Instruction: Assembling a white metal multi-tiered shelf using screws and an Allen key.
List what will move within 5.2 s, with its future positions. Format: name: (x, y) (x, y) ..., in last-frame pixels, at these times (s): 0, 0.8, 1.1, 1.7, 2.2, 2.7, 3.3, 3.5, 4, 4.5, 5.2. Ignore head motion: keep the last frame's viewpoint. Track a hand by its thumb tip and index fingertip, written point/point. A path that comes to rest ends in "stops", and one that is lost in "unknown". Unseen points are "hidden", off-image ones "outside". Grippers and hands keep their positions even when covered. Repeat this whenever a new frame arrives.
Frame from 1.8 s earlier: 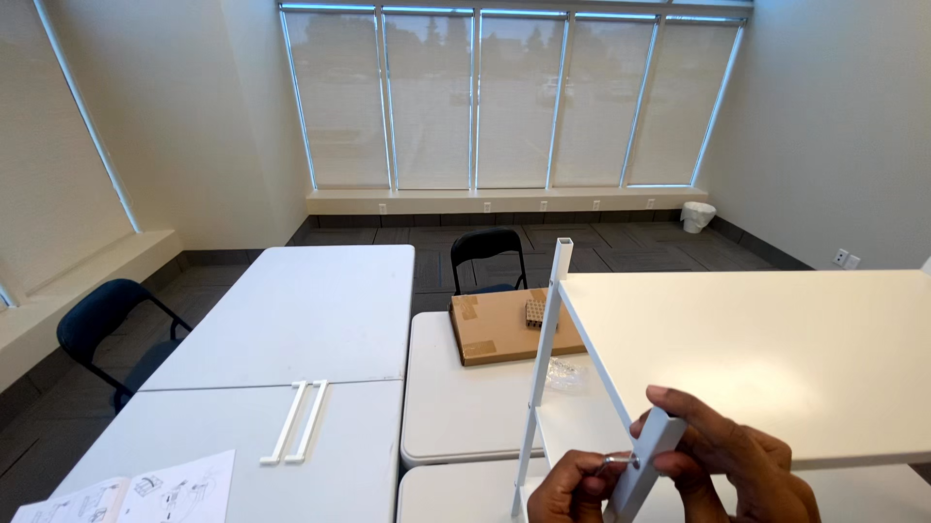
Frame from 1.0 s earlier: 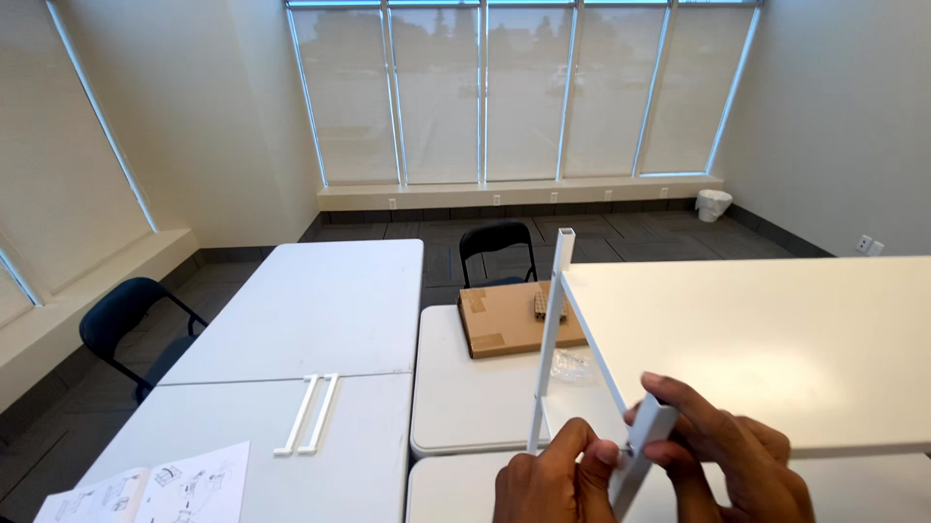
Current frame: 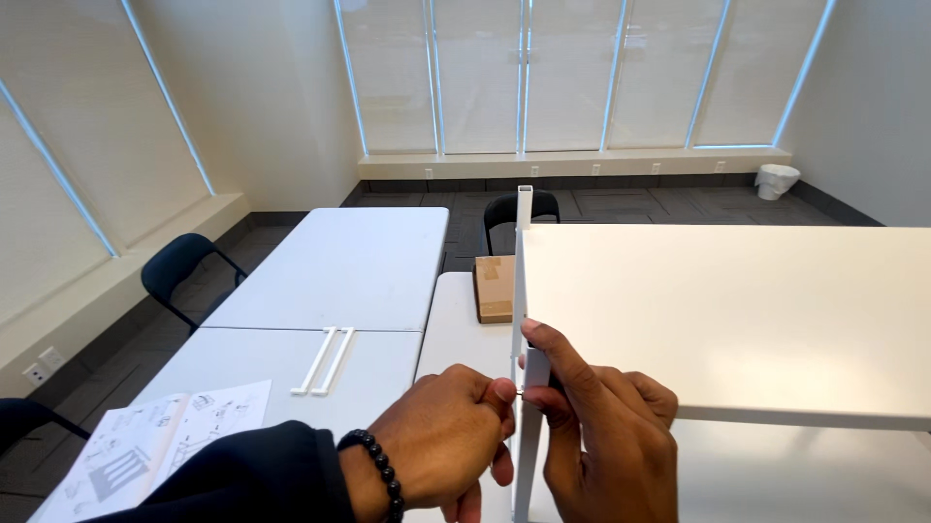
silver L-shaped Allen key: (516, 394) (508, 426) (505, 426) (514, 397) (514, 386) (510, 384) (505, 367) (503, 413) (502, 356) (501, 426) (487, 435)
left hand: (504, 387)/(505, 460) (506, 395)/(517, 390) (512, 410)/(516, 385) (506, 377)/(534, 415) (504, 365)/(530, 376) (500, 364)/(528, 355) (499, 357)/(531, 342) (495, 392)/(523, 411) (510, 369)/(530, 337) (487, 413)/(524, 403) (447, 456)/(517, 430)
right hand: (553, 377)/(538, 328) (562, 389)/(552, 321) (582, 418)/(562, 329) (601, 418)/(573, 343) (600, 419)/(581, 347) (614, 421)/(584, 347) (612, 418)/(581, 349) (606, 415)/(581, 347) (603, 414)/(582, 345) (615, 419)/(585, 347) (611, 422)/(586, 349)

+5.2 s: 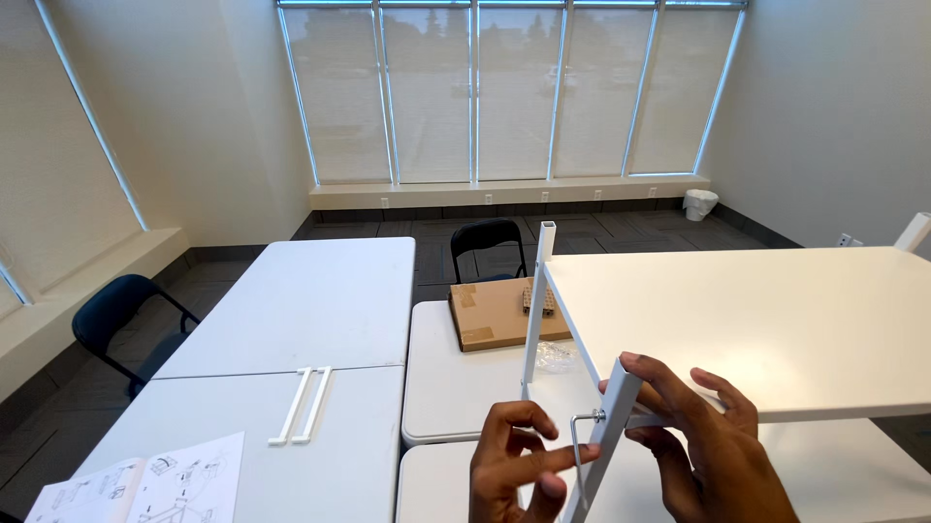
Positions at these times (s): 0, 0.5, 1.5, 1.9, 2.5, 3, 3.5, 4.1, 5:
silver L-shaped Allen key: (576, 450) (576, 376) (575, 439) (591, 380) (573, 369) (545, 428) outside outside hidden
left hand: (553, 473)/(594, 444) (593, 386)/(599, 366) (601, 446)/(597, 446) (575, 367)/(602, 410) (593, 403)/(593, 395) (526, 441)/(497, 449) outside/(444, 504) outside (590, 431)/(586, 387)
right hand: (654, 430)/(634, 364) (662, 433)/(639, 361) (660, 434)/(641, 361) (656, 428)/(646, 355) (640, 431)/(662, 360) (615, 488)/(589, 449) outside outside (646, 425)/(657, 402)

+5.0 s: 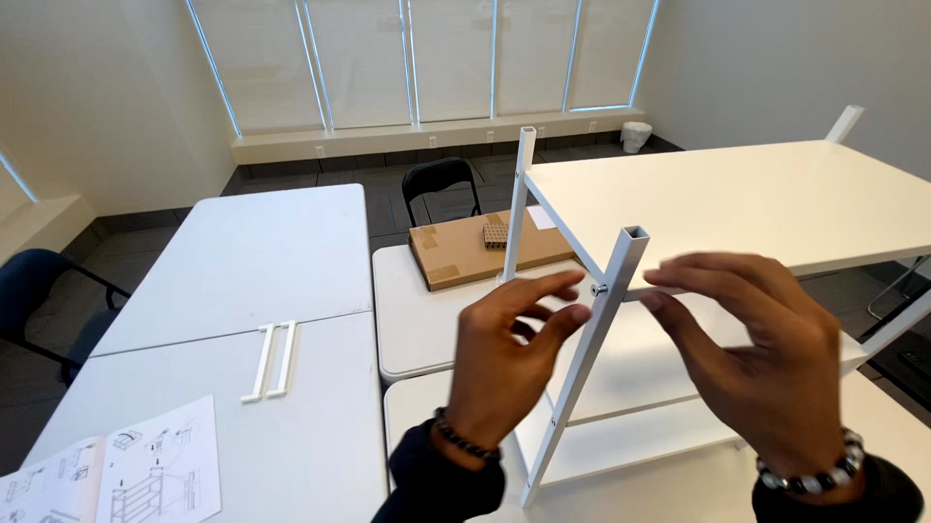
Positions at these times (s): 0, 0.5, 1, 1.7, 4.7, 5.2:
small silver screw: (599, 289) (581, 289) (600, 376) (463, 452) hidden (701, 363)
left hand: (589, 311)/(583, 274) (570, 281)/(565, 282) (586, 361)/(595, 374) (441, 522)/outside unknown
right hand: (642, 296)/(654, 271) (619, 301)/(614, 280) (592, 390)/(595, 365) (464, 458)/(461, 454) (703, 363)/(702, 364) (708, 368)/(701, 360)

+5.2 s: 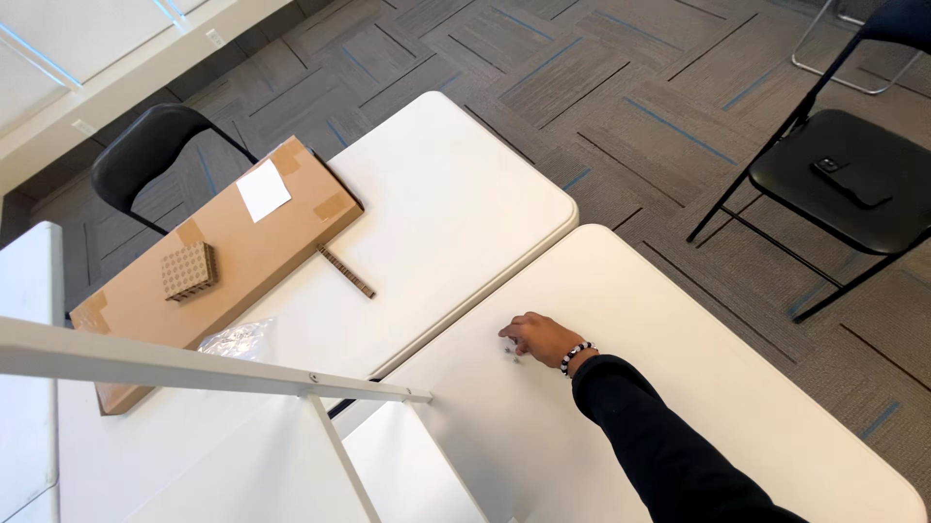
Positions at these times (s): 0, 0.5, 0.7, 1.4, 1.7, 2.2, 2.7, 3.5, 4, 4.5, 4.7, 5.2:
silver L-shaped Allen key: hidden hidden hidden outside outside outside outside outside outside (403, 496) (423, 424) (476, 499)
right hand: (518, 355)/(511, 340) (557, 383)/(551, 370) outside outside outside outside outside outside outside (413, 434)/(404, 426) (435, 400)/(424, 392) (473, 477)/(473, 483)

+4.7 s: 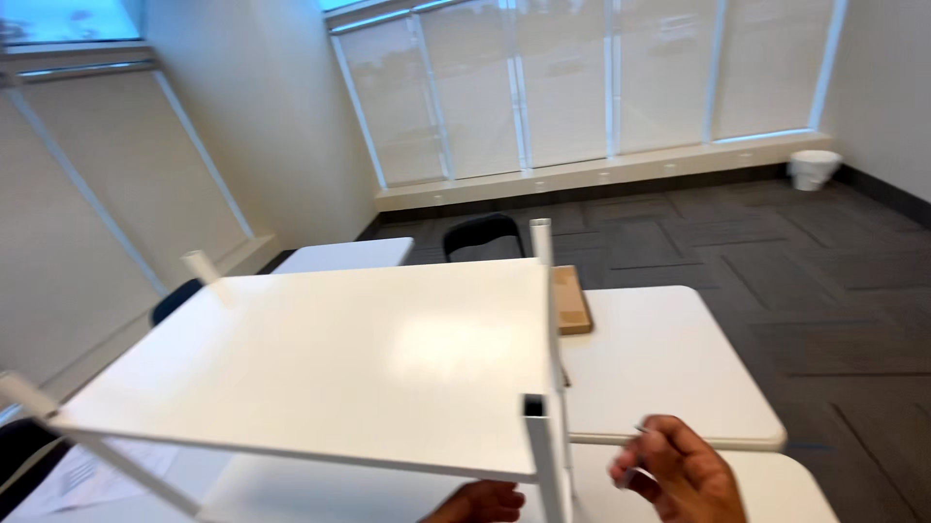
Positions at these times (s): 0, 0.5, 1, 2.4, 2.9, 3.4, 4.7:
silver L-shaped Allen key: (637, 447) (637, 514) outside outside outside outside (217, 293)
left hand: (498, 519)/(501, 489) outside outside outside outside outside (225, 293)/(230, 289)
right hand: (650, 440)/(641, 438) (642, 501)/(636, 511) outside outside outside outside (168, 298)/(192, 287)

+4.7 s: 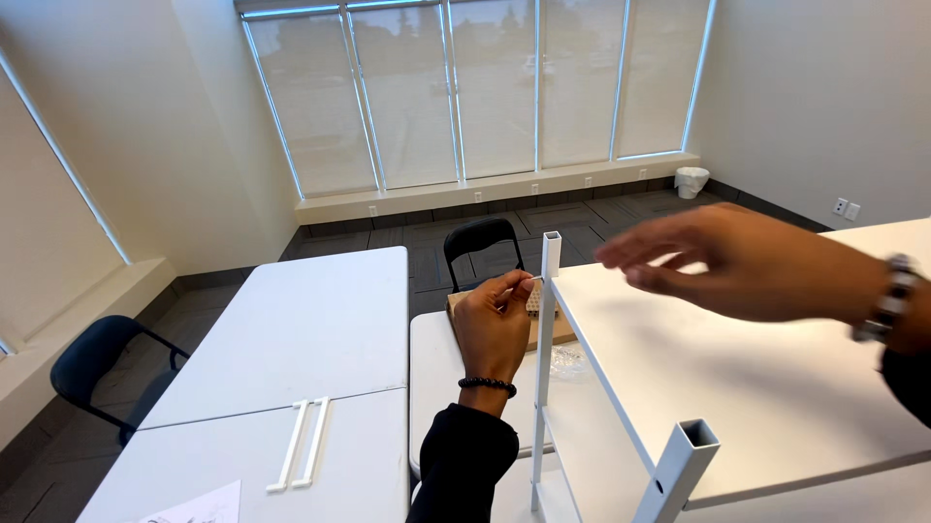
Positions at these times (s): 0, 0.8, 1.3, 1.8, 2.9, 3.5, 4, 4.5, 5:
silver L-shaped Allen key: (529, 280) (537, 289) (540, 284) (538, 318) (544, 305) (550, 311) (541, 316) (539, 311) (537, 289)
left hand: (532, 281)/(530, 276) (539, 284)/(540, 292) (532, 279)/(549, 311) (543, 290)/(551, 306) (547, 304)/(546, 289) (555, 304)/(554, 289) (552, 319)/(534, 252) (553, 309)/(541, 261) (533, 263)/(550, 268)
right hand: (632, 272)/(596, 263) (562, 244)/(559, 256) (552, 247)/(563, 267) (549, 246)/(590, 291) (557, 257)/(596, 289) (561, 259)/(588, 293) (556, 266)/(593, 298) stops

